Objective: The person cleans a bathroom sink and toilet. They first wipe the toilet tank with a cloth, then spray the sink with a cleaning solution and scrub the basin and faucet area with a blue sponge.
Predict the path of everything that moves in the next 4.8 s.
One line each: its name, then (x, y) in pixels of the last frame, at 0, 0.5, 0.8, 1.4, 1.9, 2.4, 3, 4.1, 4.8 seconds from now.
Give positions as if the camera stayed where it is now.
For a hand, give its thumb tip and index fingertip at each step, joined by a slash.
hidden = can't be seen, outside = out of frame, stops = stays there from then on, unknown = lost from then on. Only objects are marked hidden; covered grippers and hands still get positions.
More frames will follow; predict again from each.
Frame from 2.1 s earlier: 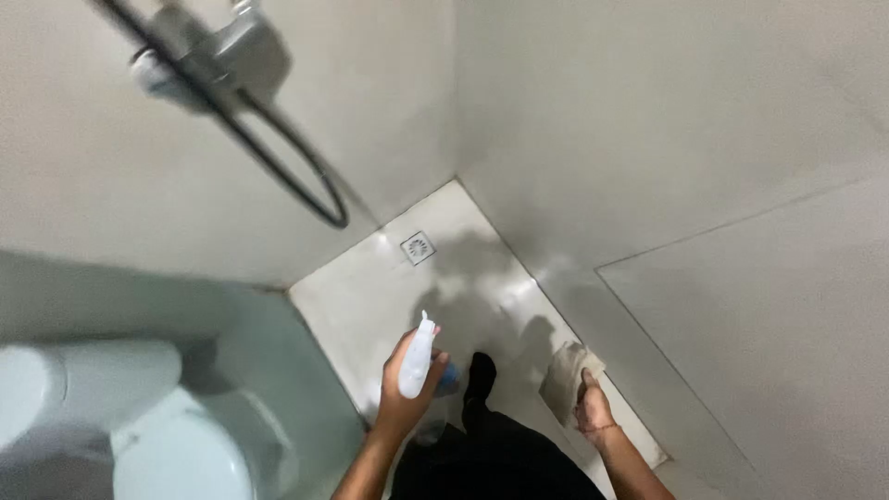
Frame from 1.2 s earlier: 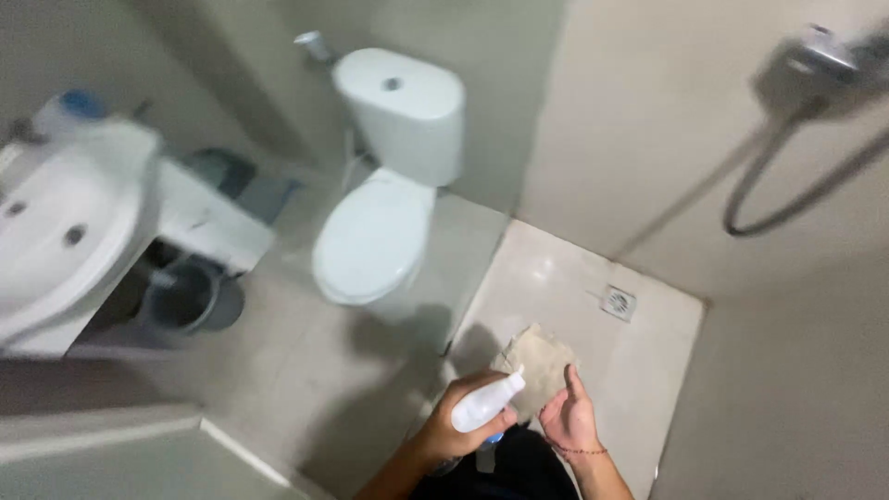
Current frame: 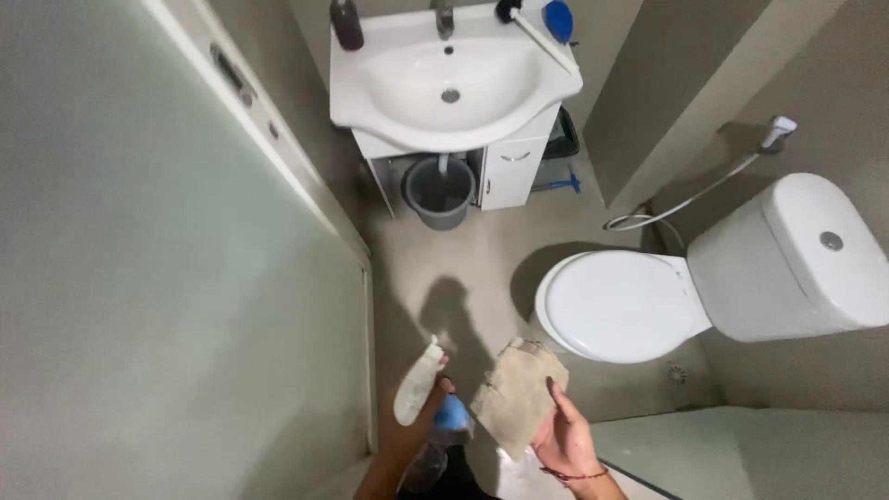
spray bottle with blue liquid: (433, 403) (460, 256) (489, 229) (483, 89) (448, 0) (567, 8) (713, 19) (724, 61) (686, 77)
beige cleaning cloth: (518, 394) (560, 295) (619, 238) (574, 92) (522, 38) (647, 52) (807, 87) (765, 104) (795, 106)
left hand: (446, 387)/(442, 358) (472, 254)/(477, 233) (503, 228)/(506, 210) (497, 83)/(496, 74) outside (584, 24)/(599, 17) (735, 17)/(747, 21) (738, 72)/(749, 67) (700, 83)/(701, 88)
right hand: (554, 389)/(526, 376) (601, 294)/(570, 286) (657, 234)/(629, 225) (610, 83)/(587, 86) (553, 27)/(536, 31) (685, 49)/(664, 65) (841, 90)/(815, 97) (807, 105)/(768, 117) (774, 108)/(791, 87)

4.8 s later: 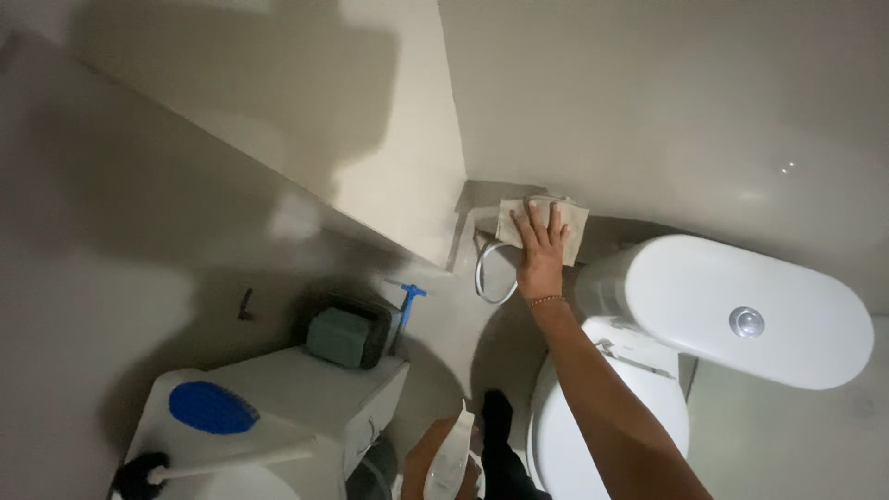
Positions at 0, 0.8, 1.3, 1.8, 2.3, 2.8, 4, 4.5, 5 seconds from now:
spray bottle with blue liquid: (449, 461) (487, 475) (552, 486) (640, 499) (674, 483) (628, 422) outside outside outside
beige cleaning cloth: (543, 228) (546, 318) (781, 341) (711, 290) (731, 344) (848, 317) (496, 494) outside outside
left hand: (471, 447)/(473, 423) (513, 471)/(517, 440) (583, 495)/(586, 462) outside/(679, 473) (691, 495)/(720, 460) (649, 438)/(660, 397) outside outside outside
right hand: (524, 242)/(512, 212) (572, 320)/(556, 308) (731, 343)/(768, 313) (686, 305)/(694, 273) (709, 370)/(705, 342) (796, 299)/(814, 279) (531, 499)/(499, 477) outside outside

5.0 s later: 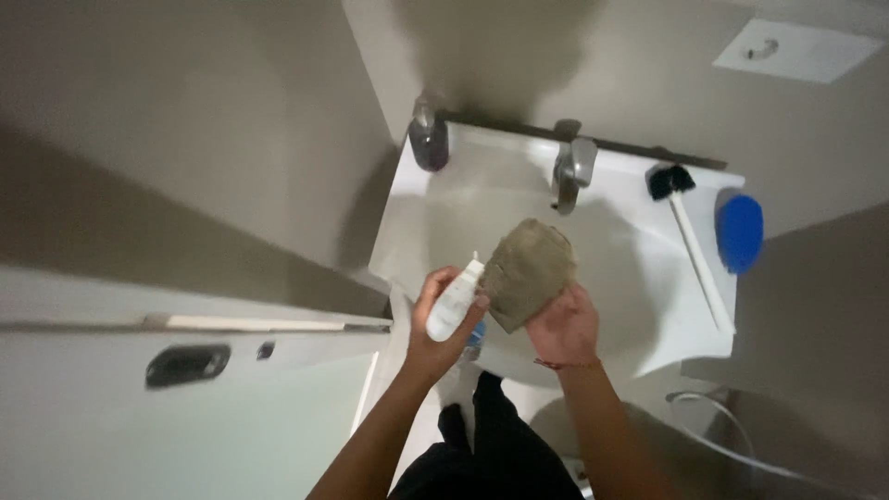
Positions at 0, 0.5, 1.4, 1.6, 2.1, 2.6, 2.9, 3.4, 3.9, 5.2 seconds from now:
spray bottle with blue liquid: (461, 314) (454, 227) (503, 241) (491, 275) (495, 297) (496, 305) (512, 297) (505, 309) (488, 321) (446, 344)
beige cleaning cloth: (528, 272) (519, 135) (511, 153) stops
left hand: (487, 300)/(469, 276) (487, 175)/(466, 156) (538, 196)/(545, 178) (527, 234)/(531, 223) (531, 255)/(533, 239) (532, 267)/(536, 242) (554, 249)/(550, 242) (552, 238)/(549, 242) (529, 259)/(533, 257) (501, 305)/(498, 298)
right hand: (568, 277)/(548, 255) (504, 161)/(506, 133) (593, 246)/(575, 246) (607, 193)/(579, 203) (600, 196)/(586, 202) (597, 181)/(579, 202) (590, 181)/(581, 200) (542, 209)/(543, 224) (542, 205)/(551, 218) (578, 267)/(574, 267)

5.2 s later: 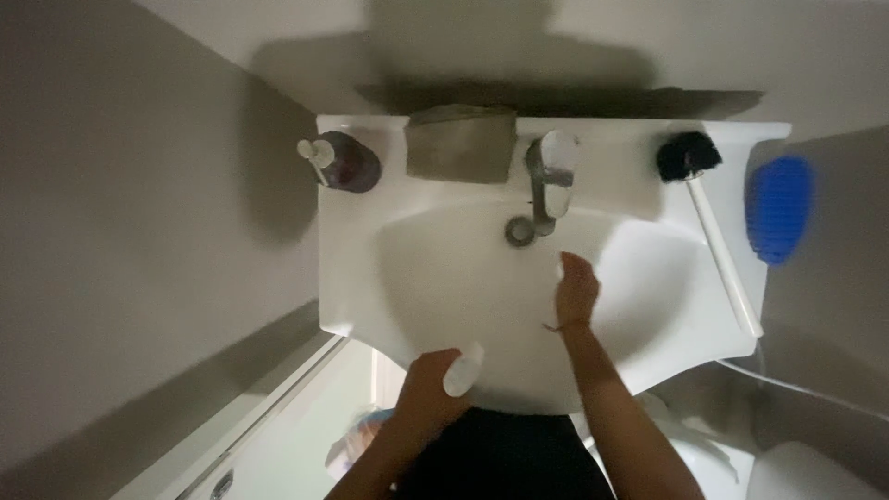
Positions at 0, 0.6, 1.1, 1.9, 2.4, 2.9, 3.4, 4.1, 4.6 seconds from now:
spray bottle with blue liquid: (424, 399) (506, 335) (626, 219) (672, 134) (659, 154) stops
blue scrub brush: (779, 208) (779, 208) (779, 208) (780, 207) (774, 193) (765, 268) (487, 302) (482, 251) (479, 268)
left hand: (471, 388)/(467, 373) (563, 322)/(541, 289) (705, 219)/(699, 166) (697, 190)/(701, 113) (473, 308)/(470, 291) (483, 293)/(486, 287) (457, 276)/(459, 268) (412, 275)/(409, 265) (412, 283)/(409, 265)
right hand: (566, 263)/(561, 259) (650, 295)/(642, 289) (771, 256)/(788, 246) (763, 239)/(791, 225) (750, 195)/(767, 212) (732, 263)/(768, 252) (481, 317)/(490, 287) (477, 263)/(477, 231) (472, 279)/(474, 250)

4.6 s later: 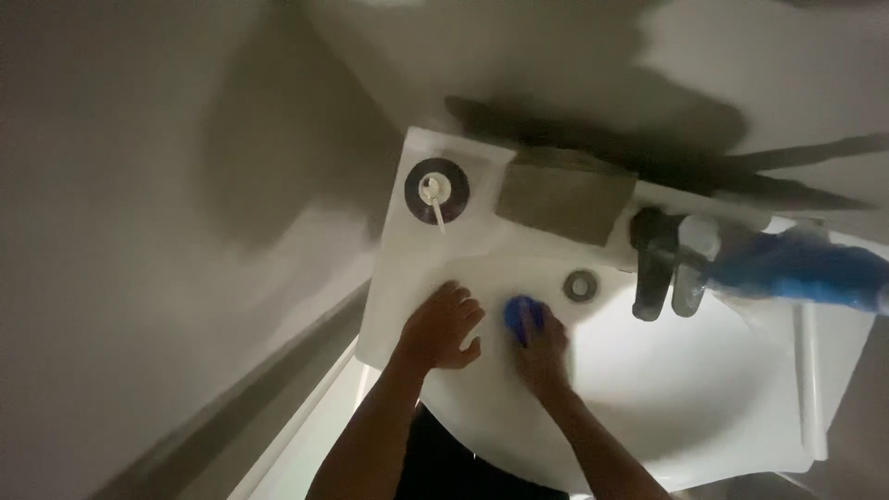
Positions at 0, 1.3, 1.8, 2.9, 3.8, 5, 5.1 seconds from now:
blue scrub brush: (524, 319) (563, 334) (515, 322) (547, 285) (578, 297) (482, 281) (496, 296)
left hand: (477, 342)/(473, 317) (491, 346)/(481, 310) (488, 348)/(480, 310) (485, 349)/(473, 315) (481, 339)/(472, 313) (483, 338)/(487, 305) (483, 338)/(490, 304)
right hand: (519, 333)/(529, 303) (552, 347)/(555, 323) (509, 339)/(522, 307) (536, 298)/(543, 277) (564, 319)/(572, 296) (481, 295)/(493, 275) (495, 317)/(496, 294)

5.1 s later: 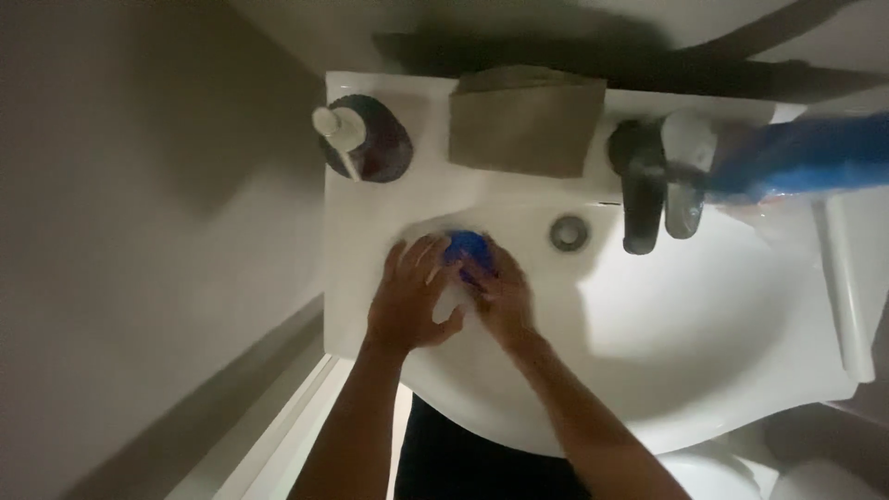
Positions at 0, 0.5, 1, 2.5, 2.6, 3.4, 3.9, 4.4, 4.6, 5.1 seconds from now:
blue scrub brush: (468, 257) (568, 247) (595, 252) (515, 333) (468, 329) (476, 340) (656, 268) (708, 305) (702, 255) (709, 279)
right hand: (469, 280)/(465, 254) (560, 285)/(565, 264) (577, 274)/(592, 252) (516, 356)/(512, 333) (469, 362)/(460, 326) (476, 367)/(475, 339) (659, 289)/(658, 277) (706, 328)/(724, 324) (689, 267)/(711, 258) (698, 301)/(706, 305)

